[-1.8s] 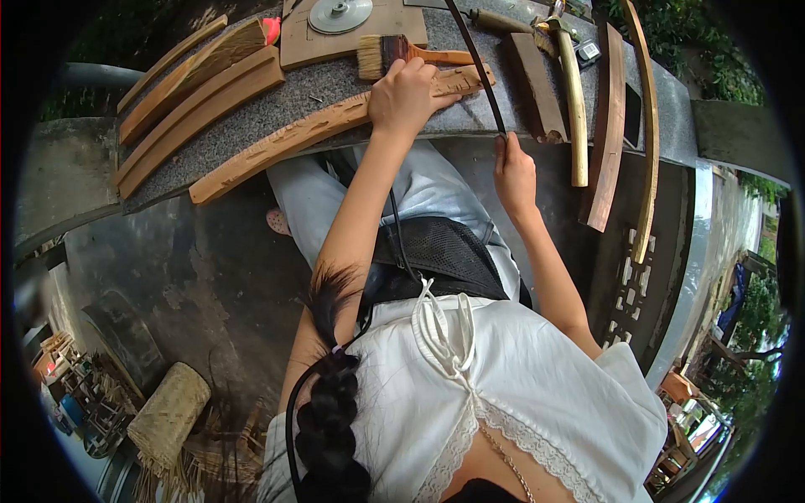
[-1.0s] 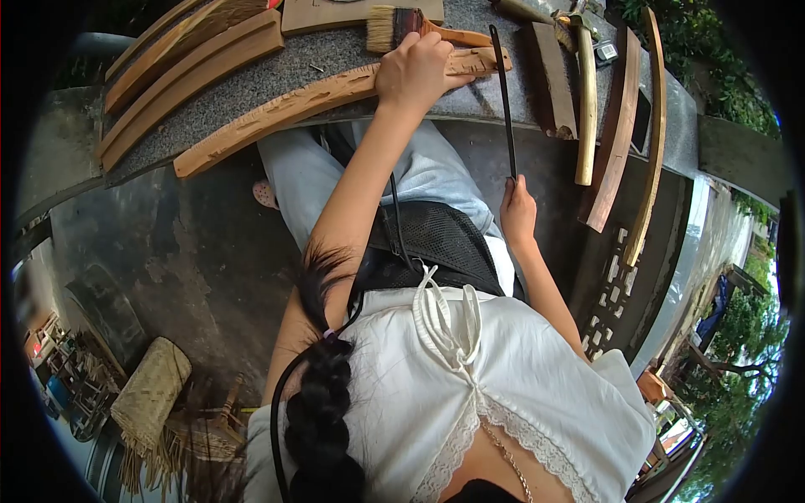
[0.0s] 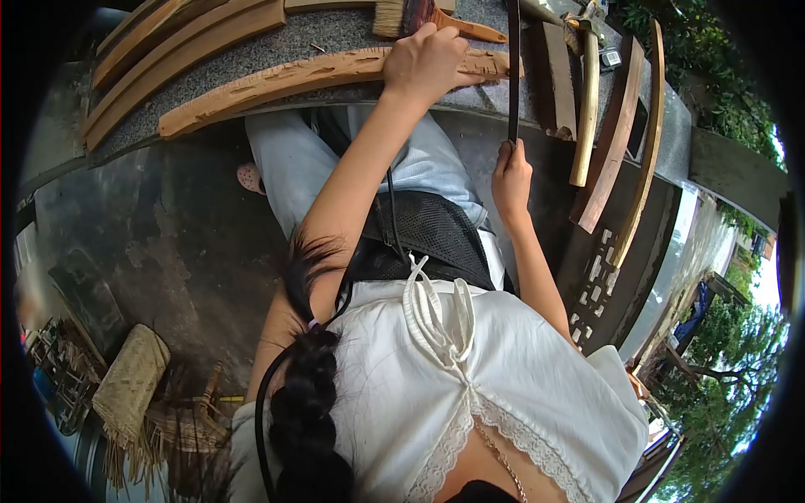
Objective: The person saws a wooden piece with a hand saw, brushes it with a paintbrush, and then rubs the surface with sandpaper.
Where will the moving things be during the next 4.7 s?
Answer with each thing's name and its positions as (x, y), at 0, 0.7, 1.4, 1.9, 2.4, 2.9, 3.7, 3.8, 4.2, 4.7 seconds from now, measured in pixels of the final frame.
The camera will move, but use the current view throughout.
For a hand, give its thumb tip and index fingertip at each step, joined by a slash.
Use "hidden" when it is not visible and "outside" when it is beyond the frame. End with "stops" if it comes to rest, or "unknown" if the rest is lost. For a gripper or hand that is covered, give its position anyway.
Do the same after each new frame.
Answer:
right hand: (502, 144)/(504, 149) (498, 158)/(501, 162) (503, 139)/(505, 144) (499, 128)/(503, 131) (501, 135)/(505, 140) (503, 169)/(507, 171) (501, 138)/(503, 143) (505, 169)/(507, 174) (510, 144)/(510, 151) (516, 158)/(516, 166)

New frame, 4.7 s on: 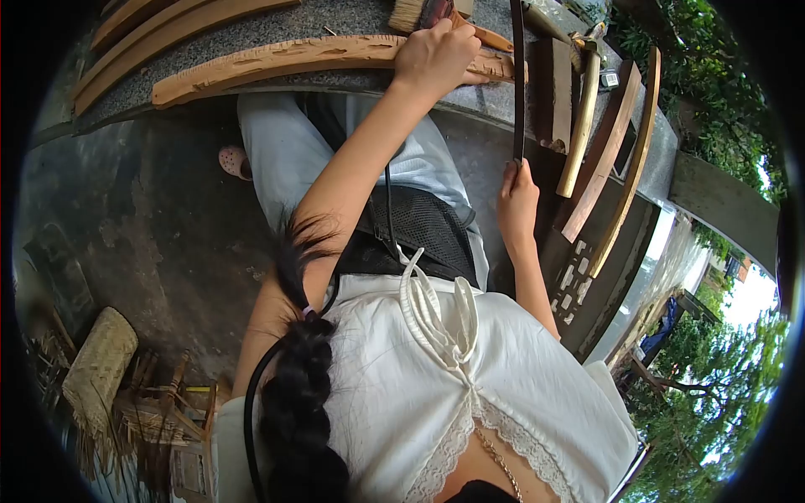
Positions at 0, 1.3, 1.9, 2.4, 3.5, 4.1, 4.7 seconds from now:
hand saw with dark blade: (519, 88) (511, 86) (513, 77) (515, 64) (511, 100) (515, 61) (514, 85)
left hand: (480, 74)/(465, 51) (479, 74)/(462, 47) (480, 79)/(464, 51) (478, 79)/(462, 53) (477, 80)/(463, 53) (470, 59)/(460, 53) (478, 79)/(460, 53)
right hand: (511, 165)/(509, 173) (494, 157)/(496, 163) (503, 141)/(502, 147) (507, 123)/(508, 130) (500, 164)/(498, 170) (505, 110)/(506, 115) (502, 146)/(499, 154)

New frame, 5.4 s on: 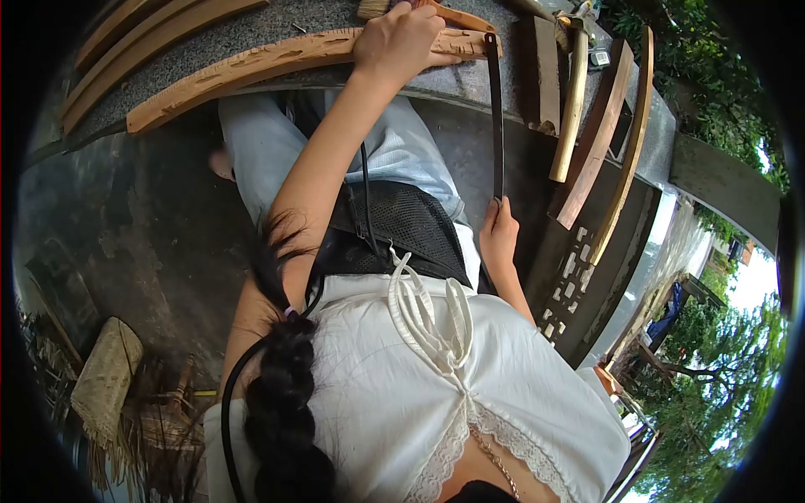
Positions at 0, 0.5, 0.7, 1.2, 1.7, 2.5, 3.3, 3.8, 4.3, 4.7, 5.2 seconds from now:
hand saw with dark blade: (497, 126) (493, 67) (499, 63) (496, 70) (496, 66) (495, 54) (496, 52) (494, 41) (496, 58) (496, 57) (497, 76)
left hand: (446, 43)/(432, 31) (452, 60)/(435, 28) (452, 61)/(435, 29) (453, 61)/(436, 29) (453, 64)/(438, 32) (449, 61)/(434, 34) (444, 45)/(433, 36) (443, 42)/(434, 34) (445, 43)/(433, 32) (448, 53)/(435, 35) (446, 54)/(434, 35)
right hand: (492, 201)/(492, 208) (494, 132)/(495, 140) (496, 127)/(496, 133) (488, 140)/(490, 147) (490, 132)/(492, 141) (495, 117)/(495, 128) (493, 103)/(493, 111) (491, 89)/(492, 100) (493, 122)/(492, 130) (494, 115)/(493, 123) (494, 143)/(491, 150)

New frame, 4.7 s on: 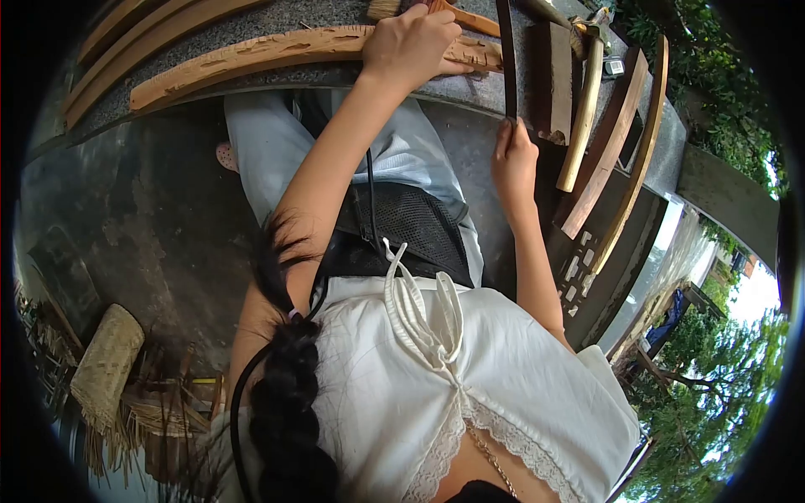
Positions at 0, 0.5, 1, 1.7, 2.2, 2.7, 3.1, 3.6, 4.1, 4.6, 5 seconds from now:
long notched light wooden strip: (321, 44) (321, 45) (320, 46) (318, 46) (316, 47) (315, 46) (327, 45) (338, 48) (349, 46) (352, 48) (355, 50)
hand saw with dark blade: (509, 63) (510, 82) (509, 64) (511, 69) (506, 44) (510, 64) (539, 62) (511, 68) (501, 53) (498, 75) (497, 84)
left hand: (460, 58)/(448, 39) (458, 58)/(447, 38) (462, 63)/(452, 40) (458, 61)/(448, 40) (460, 63)/(448, 44) (460, 62)/(447, 38) (465, 71)/(455, 33) (428, 68)/(424, 23) (436, 56)/(428, 24) (444, 57)/(433, 26) (447, 58)/(435, 29)
right hand: (505, 122)/(503, 131) (503, 151)/(499, 158) (506, 119)/(503, 128) (507, 138)/(505, 147) (504, 86)/(504, 101) (501, 125)/(496, 147) (520, 121)/(510, 143) (504, 135)/(496, 146) (497, 117)/(495, 126) (493, 147)/(495, 152) (498, 157)/(501, 155)

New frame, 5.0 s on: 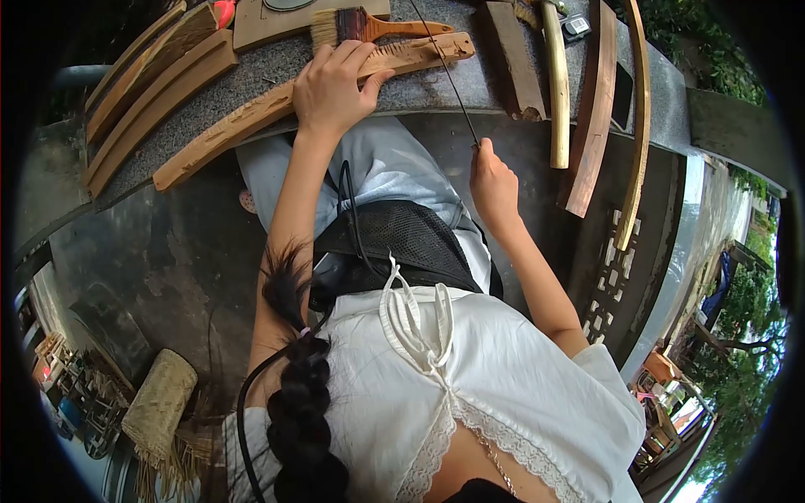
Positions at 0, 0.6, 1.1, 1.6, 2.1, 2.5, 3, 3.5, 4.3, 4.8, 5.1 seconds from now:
long notched light wooden strip: (308, 91) (315, 95) (307, 91) (300, 95) (292, 102) (293, 101) (288, 102) (261, 118) (255, 120) (286, 105) (281, 106)
hand saw with dark blade: (452, 80) (438, 52) (435, 71) (497, 86) (431, 13) outside outside outside stops
paintbrush with orange handle: (361, 25) (361, 25) (361, 25) (361, 25) (361, 25) (361, 25) (361, 25) (353, 19) (284, 113) (448, 68) (393, 90)
left hand: (390, 72)/(371, 49) (390, 72)/(373, 51) (382, 62)/(364, 43) (385, 68)/(366, 44) (383, 84)/(366, 58) (384, 85)/(366, 57) (383, 80)/(348, 30) (211, 139)/(192, 123) (282, 124)/(277, 87) (269, 127)/(250, 100) (269, 125)/(251, 98)
right hand: (477, 151)/(481, 148) (463, 113)/(466, 108) (453, 149)/(458, 148) (497, 182)/(498, 188) (483, 75)/(489, 89) (478, 22)/(478, 22) (424, 7)/outside (385, 17)/(399, 5) (284, 155)/(270, 111) (474, 79)/(467, 70) (407, 102)/(404, 93)

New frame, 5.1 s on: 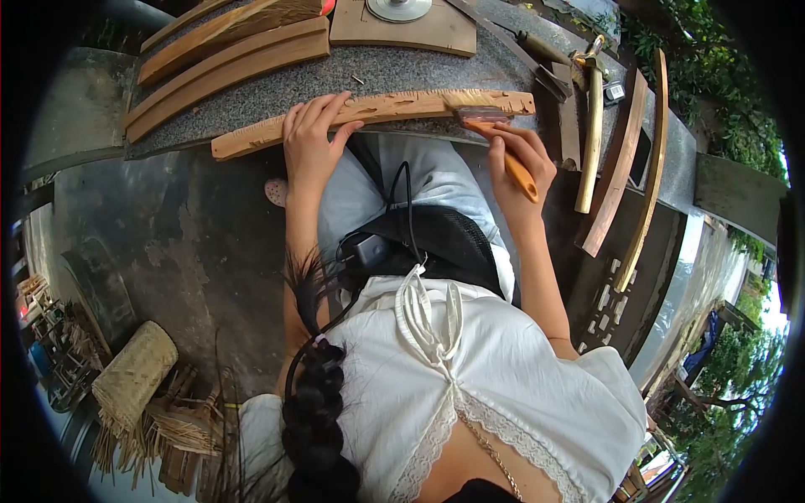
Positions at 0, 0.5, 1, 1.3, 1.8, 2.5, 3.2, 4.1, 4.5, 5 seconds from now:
paintbrush with orange handle: (488, 126) (528, 122) (530, 114) (507, 113) (538, 125) (405, 102) (343, 108) (518, 106) (330, 129) (447, 96)
right hand: (495, 138)/(494, 130) (538, 129)/(534, 123) (542, 115)/(537, 113) (521, 120)/(516, 119) (552, 136)/(545, 131) (417, 100)/(426, 119) (325, 102)/(342, 103) (487, 88)/(489, 97) (316, 132)/(329, 118) (426, 84)/(440, 91)

